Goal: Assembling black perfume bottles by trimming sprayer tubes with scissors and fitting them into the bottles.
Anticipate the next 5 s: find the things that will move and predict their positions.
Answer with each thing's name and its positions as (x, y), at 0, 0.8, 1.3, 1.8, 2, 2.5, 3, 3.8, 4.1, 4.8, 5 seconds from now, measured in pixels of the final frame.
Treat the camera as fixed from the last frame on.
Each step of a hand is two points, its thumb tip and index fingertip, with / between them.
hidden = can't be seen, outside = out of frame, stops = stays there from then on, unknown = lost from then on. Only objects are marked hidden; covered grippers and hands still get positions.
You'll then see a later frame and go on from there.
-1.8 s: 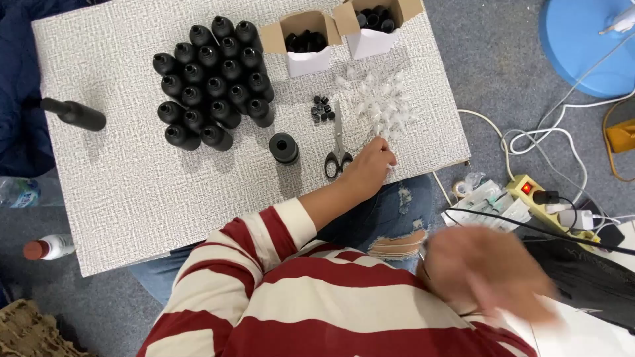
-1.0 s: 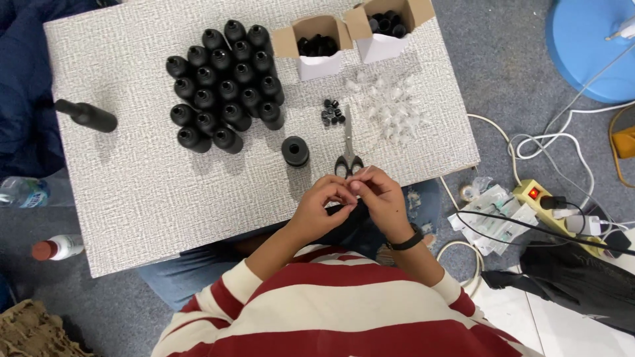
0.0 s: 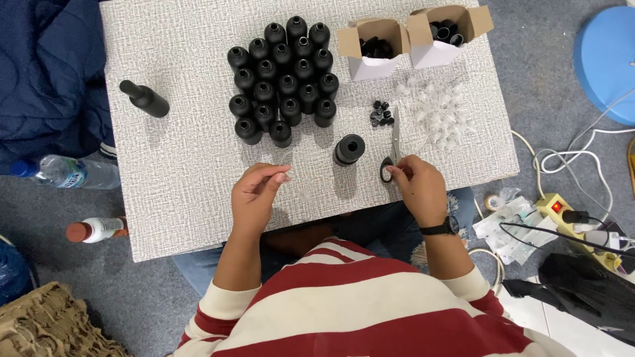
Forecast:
black-handled scissors: (395, 151) (397, 152) (346, 176) (346, 180) (330, 185) (330, 207) (362, 199) (350, 198) (370, 206) (340, 205) (337, 209)
left hand: (282, 174)/(286, 168) (268, 173)/(273, 164) (295, 162)/(313, 154) (290, 168)/(309, 161) (296, 176)/(311, 168) (290, 193)/(297, 183) (310, 187)/(310, 181) (305, 192)/(310, 188) (305, 191)/(307, 187) (314, 191)/(315, 188) (319, 196)/(318, 192)
right hand: (388, 168)/(399, 171) (393, 168)/(394, 174) (332, 219)/(335, 200) (322, 223)/(329, 205) (323, 224)/(329, 211) (323, 250)/(321, 231) (346, 245)/(334, 202) (328, 240)/(334, 213) (334, 237)/(342, 215) (322, 242)/(328, 209) (321, 242)/(329, 221)

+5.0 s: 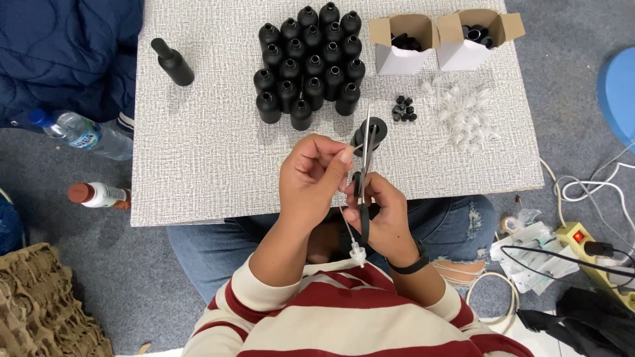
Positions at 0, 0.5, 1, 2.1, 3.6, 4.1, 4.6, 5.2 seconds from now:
black-handled scissors: (364, 171) (360, 172) (358, 172) (360, 167) (445, 148) (445, 151) (435, 150) (431, 141)
clear sprayer pump with tube: (357, 254) (362, 260) (356, 263) (361, 258) (420, 218) (422, 221) (381, 240) (339, 234)
left hand: (347, 152)/(346, 149) (350, 160)/(349, 159) (353, 165)/(350, 167) (360, 164)/(355, 165) (430, 149)/(430, 145) (430, 149)/(428, 148) (382, 166)/(378, 164) (318, 155)/(318, 155)
right hand: (341, 209)/(350, 192) (340, 211)/(351, 203) (339, 211)/(351, 204) (345, 203)/(357, 205) (416, 171)/(417, 194) (417, 171)/(415, 194) (418, 171)/(418, 185) (416, 165)/(429, 169)

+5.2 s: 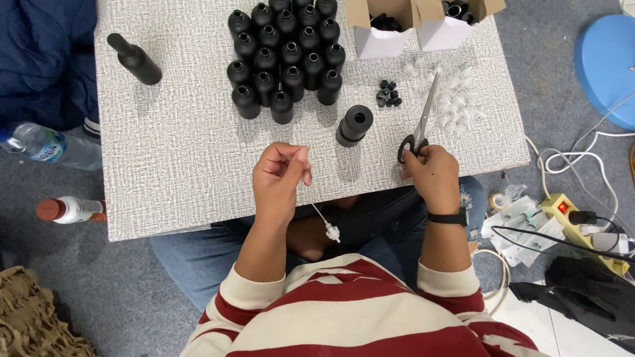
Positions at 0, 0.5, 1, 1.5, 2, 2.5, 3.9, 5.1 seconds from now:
black-handled scissors: (420, 129) (404, 136) (393, 141) stops
clear sprayer pump with tube: (332, 233) (326, 204) (335, 202) (338, 181) (348, 171) (361, 164) (387, 152) (327, 137)
black perfume bottle: (245, 101) (245, 101) (245, 101) (245, 101) (245, 101) (231, 123) (275, 158) (274, 159)
left hand: (304, 153)/(304, 153) (291, 149)/(297, 139) (286, 137)/(293, 135) (256, 127)/(259, 128) (256, 113)/(231, 95) (240, 127)/(219, 120) (292, 176)/(272, 139) (289, 172)/(272, 142)
right hand: (404, 153)/(418, 156) (400, 151)/(412, 154) (354, 180)/(349, 161) (341, 180)/(339, 170) (351, 173)/(346, 161) (365, 167)/(367, 159) (387, 155)/(393, 144) (341, 140)/(325, 141)

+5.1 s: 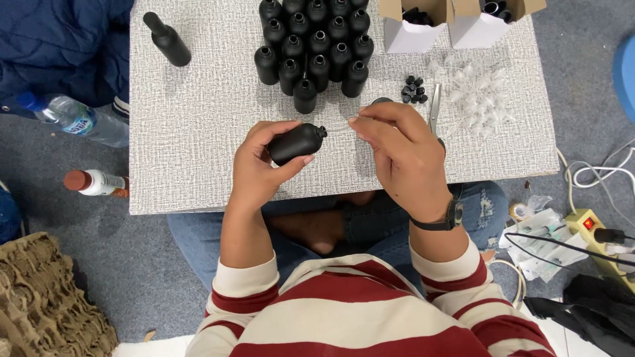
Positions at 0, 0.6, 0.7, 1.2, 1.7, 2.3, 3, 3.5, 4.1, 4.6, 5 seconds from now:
clear sprayer pump with tube: (354, 120) (353, 117) (353, 117) (350, 118) (348, 119) (343, 119) (320, 118) hidden hidden (304, 125) (306, 125)
black perfume bottle: (296, 144) (298, 144) (298, 144) (299, 145) (299, 147) (299, 146) (293, 129) (290, 133) (290, 139) stops
left hand: (310, 157)/(296, 125) (313, 157)/(299, 123) (313, 157)/(299, 123) (314, 159)/(301, 125) (314, 161)/(301, 127) (314, 159)/(301, 126) (304, 138)/(288, 109) (308, 131)/(298, 110) (312, 136)/(304, 118) (304, 136)/(295, 116) (303, 136)/(296, 117)
right hand: (369, 125)/(352, 124) (367, 119)/(351, 119) (366, 118)/(350, 121) (367, 118)/(349, 122) (372, 120)/(349, 124) (366, 118)/(344, 124) (330, 126)/(316, 124) (304, 127)/(298, 114) (301, 125)/(298, 115) (299, 124)/(292, 116) (300, 127)/(293, 123)

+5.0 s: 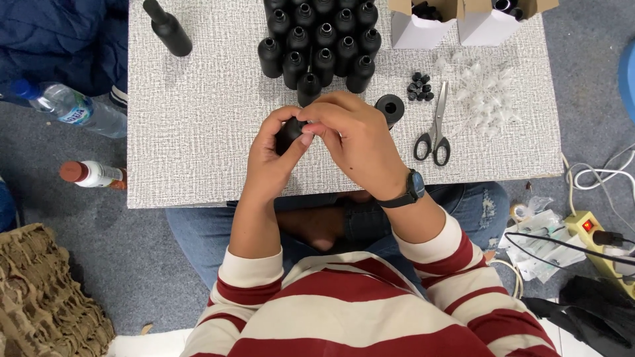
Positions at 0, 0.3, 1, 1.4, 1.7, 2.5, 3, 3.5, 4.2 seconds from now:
clear sprayer pump with tube: (313, 121) (314, 122) (316, 122) (331, 126) (336, 134) (337, 125) (332, 113) stops
black perfume bottle: (290, 135) (288, 138) (296, 141) (306, 151) (313, 162) (322, 150) (327, 121) stops
left hand: (308, 132)/(301, 113) (308, 134)/(302, 111) (308, 146)/(303, 121) (314, 148)/(317, 134) (315, 148)/(325, 145) (326, 150)/(326, 127) (344, 126)/(326, 106) (344, 126)/(332, 106) (343, 124)/(331, 106)
right hand: (306, 123)/(299, 119) (305, 125)/(296, 122) (306, 128)/(303, 116) (328, 135)/(325, 122) (333, 139)/(333, 127) (337, 143)/(342, 97) (445, 35)/(444, 26) outside (425, 5)/(411, 15)

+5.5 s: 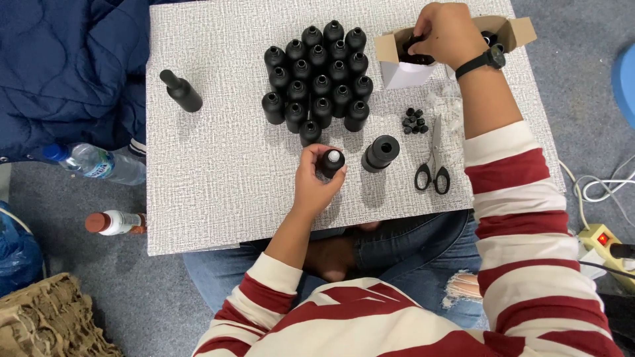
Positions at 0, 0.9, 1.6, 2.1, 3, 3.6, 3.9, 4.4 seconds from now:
clear sprayer pump with tube: (334, 157) (333, 158) (323, 157) (344, 187) (344, 193) (341, 199) (339, 203) (335, 205)
black perfume bottle: (329, 164) (328, 165) (324, 176) (328, 209) (325, 215) (320, 216) (319, 219) (315, 220)
small black collar cap: (415, 42) (424, 31) (379, 149) (372, 176) (357, 190) (351, 195) (348, 198) (343, 201)
left hand: (345, 168)/(330, 151) (344, 170)/(330, 153) (332, 175)/(320, 155) (335, 206)/(339, 179) (335, 209)/(337, 191) (334, 213)/(336, 194) (334, 217)/(336, 198) (328, 216)/(332, 202)
right hand: (410, 47)/(419, 36) (423, 37)/(428, 24) (389, 153)/(390, 156) (378, 183)/(373, 173) (347, 197)/(345, 185) (353, 201)/(350, 185) (350, 204)/(348, 189) (343, 202)/(341, 192)

